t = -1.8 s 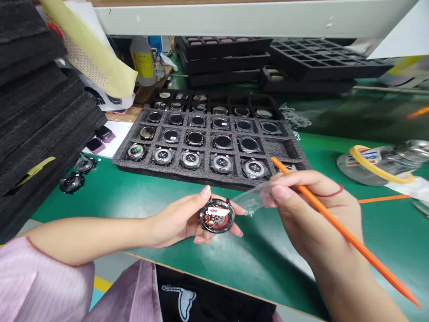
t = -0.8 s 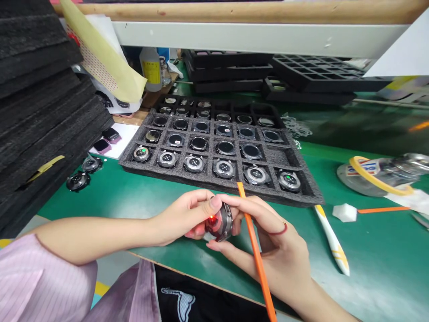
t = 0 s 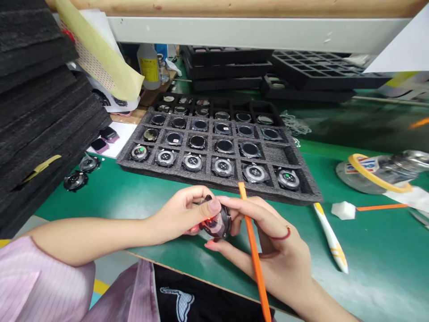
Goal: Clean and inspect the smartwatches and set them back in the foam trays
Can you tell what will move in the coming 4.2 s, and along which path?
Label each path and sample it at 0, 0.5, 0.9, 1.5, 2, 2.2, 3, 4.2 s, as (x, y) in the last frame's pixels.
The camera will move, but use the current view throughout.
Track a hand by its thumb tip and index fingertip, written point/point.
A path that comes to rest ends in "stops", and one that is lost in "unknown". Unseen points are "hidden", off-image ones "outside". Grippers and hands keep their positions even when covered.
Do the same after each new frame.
round black smartwatch: (217, 220) (217, 230) (211, 220) (215, 222) stops
orange plastic pry stick: (255, 252) (248, 255) outside outside (288, 280) (270, 290) (272, 286) (271, 293)
left hand: (230, 199)/(211, 210) (238, 224)/(216, 226) (227, 228)/(225, 223) (228, 232)/(226, 225) (227, 230)/(226, 225) (226, 228)/(225, 224) stops
right hand: (209, 238)/(216, 200) (218, 244)/(207, 212) (412, 159)/(364, 165) (379, 176)/(372, 177) (246, 239)/(246, 246) (248, 254)/(245, 260) (245, 250)/(244, 256) (243, 249)/(240, 256)

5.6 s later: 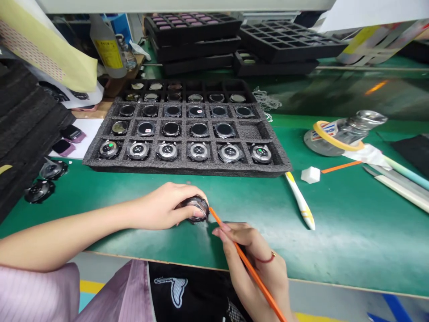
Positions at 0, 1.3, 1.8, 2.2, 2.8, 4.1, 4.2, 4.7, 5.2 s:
round black smartwatch: (196, 209) (195, 210) (193, 208) (193, 210) (192, 211) (193, 212) (191, 214) (192, 218) (194, 210)
orange plastic pry stick: (247, 263) (261, 261) (303, 263) (347, 213) (277, 278) (285, 273) (320, 267) (295, 260) (251, 274)
white and yellow toothbrush: (300, 199) (300, 199) (300, 199) (323, 181) (236, 234) (242, 233) (273, 220) (268, 213) (268, 213)
left hand: (203, 211)/(205, 211) (203, 214)/(205, 210) (202, 212)/(203, 210) (201, 218)/(204, 211) (198, 215)/(202, 212) (201, 222)/(205, 216) (199, 217)/(202, 216) (209, 244)/(196, 220) (202, 227)/(199, 215)
right hand: (222, 228)/(218, 235) (225, 231)/(227, 241) (265, 221)/(252, 222) (317, 191)/(309, 186) (258, 244)/(247, 243) (254, 238)/(253, 242) (264, 231)/(269, 232) (263, 223)/(241, 212) (219, 243)/(224, 248)

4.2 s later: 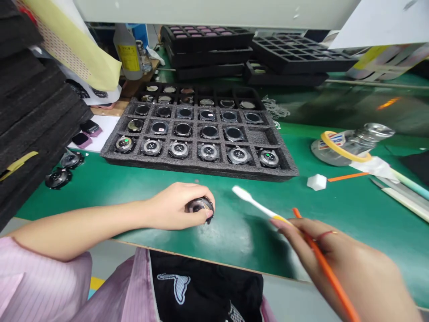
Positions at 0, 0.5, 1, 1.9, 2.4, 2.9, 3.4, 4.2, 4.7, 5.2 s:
orange plastic pry stick: (324, 266) (301, 254) (257, 267) (256, 237) (267, 249) (265, 253) (263, 264) (254, 260) (252, 254) (253, 279)
left hand: (208, 212)/(211, 212) (217, 237)/(205, 215) (210, 222)/(207, 211) (213, 215)/(206, 209) (210, 218)/(199, 209) (214, 221)/(210, 214) (211, 214)/(212, 213) stops
right hand: (271, 228)/(275, 233) (271, 220)/(249, 210) (227, 239)/(231, 242) (218, 214)/(224, 219) (225, 224)/(231, 227) (222, 227)/(227, 231) (232, 235)/(234, 234) (230, 231)/(229, 238) (227, 226)/(228, 233) (224, 245)/(225, 254)

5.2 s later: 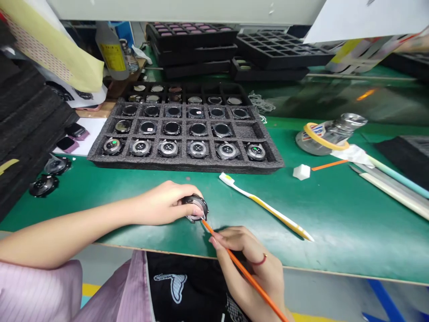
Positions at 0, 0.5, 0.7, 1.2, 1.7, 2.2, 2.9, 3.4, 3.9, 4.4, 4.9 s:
round black smartwatch: (195, 207) (191, 204) (192, 204) (192, 204) (193, 206) (192, 204) (194, 203) (194, 205) (193, 204) (195, 199) (188, 190)
orange plastic pry stick: (244, 271) (234, 262) (241, 258) (248, 238) (246, 237) (242, 251) (263, 231) (270, 218) (281, 251) (284, 246) (274, 237)
white and yellow toothbrush: (265, 205) (265, 205) (265, 205) (265, 205) (265, 205) (265, 205) (265, 205) (260, 203) (251, 222) (257, 211) (255, 207)
left hand: (204, 212)/(203, 211) (204, 215)/(196, 202) (204, 215)/(200, 204) (204, 215)/(201, 206) (205, 218)/(206, 197) (203, 217)/(199, 203) (203, 214)/(202, 205) (205, 219)/(198, 208) (204, 222)/(193, 207) (206, 205)/(200, 196) (205, 187)/(189, 189)
right hand: (216, 240)/(216, 249) (215, 236)/(212, 236) (217, 230)/(215, 232) (216, 216)/(217, 222) (216, 216)/(216, 217) (220, 228)/(215, 229) (219, 210)/(224, 219) (252, 203)/(253, 194) (247, 227)/(241, 217) (248, 219)/(244, 218) (252, 213)/(249, 212)

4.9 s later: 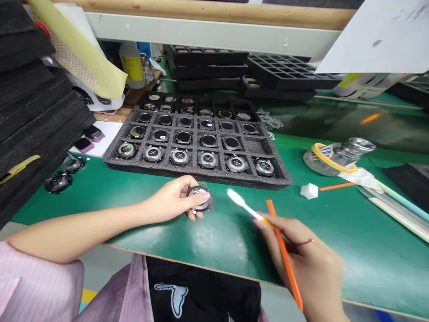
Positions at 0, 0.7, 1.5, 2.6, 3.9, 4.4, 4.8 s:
round black smartwatch: (200, 199) (201, 194) (201, 202) (205, 200) (257, 142) stops
orange plastic pry stick: (285, 255) (285, 250) (274, 244) (275, 227) (261, 240) (262, 243) (264, 249)
white and yellow toothbrush: (265, 222) (262, 220) (258, 218) (263, 204) (291, 204) stops
left hand: (217, 197)/(200, 198) (216, 218)/(208, 188) (216, 215)/(196, 194) (211, 218)/(213, 190) (263, 145)/(270, 129) (242, 136)/(233, 134) (232, 148)/(229, 132)
right hand: (261, 228)/(260, 226) (254, 218)/(255, 219) (252, 216)/(251, 211) (268, 210)/(262, 201) (243, 226)/(232, 227) stops

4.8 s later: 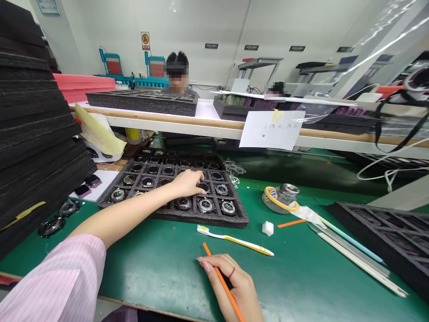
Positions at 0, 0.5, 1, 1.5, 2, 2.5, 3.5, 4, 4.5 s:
round black smartwatch: (222, 189) (222, 189) (221, 191) (217, 190) (211, 190) stops
round black smartwatch: (202, 187) (197, 189) (175, 243) (173, 229) (176, 230) (174, 224) (173, 229) (175, 229) (172, 224)
orange plastic pry stick: (224, 284) (242, 286) (230, 198) (227, 196) (205, 227) (206, 229) (203, 234) (204, 230) (232, 218)
clear protective film: hidden hidden hidden hidden (179, 234) (177, 228) (177, 234) (179, 234) (208, 215)
left hand: (205, 193)/(202, 180) (208, 193)/(200, 195) (190, 247)/(179, 246) (181, 218)/(189, 223) (173, 213)/(183, 236) (184, 226)/(185, 229) (174, 214)/(184, 238) (176, 219)/(187, 237) (170, 209)/(190, 224)
right hand: (206, 263)/(199, 263) (221, 251)/(205, 243) (217, 188)/(219, 184) (213, 190)/(214, 189) (180, 225)/(183, 221) (185, 223)/(190, 225) (180, 222)/(181, 225) (180, 222)/(187, 227) (210, 201)/(213, 203)

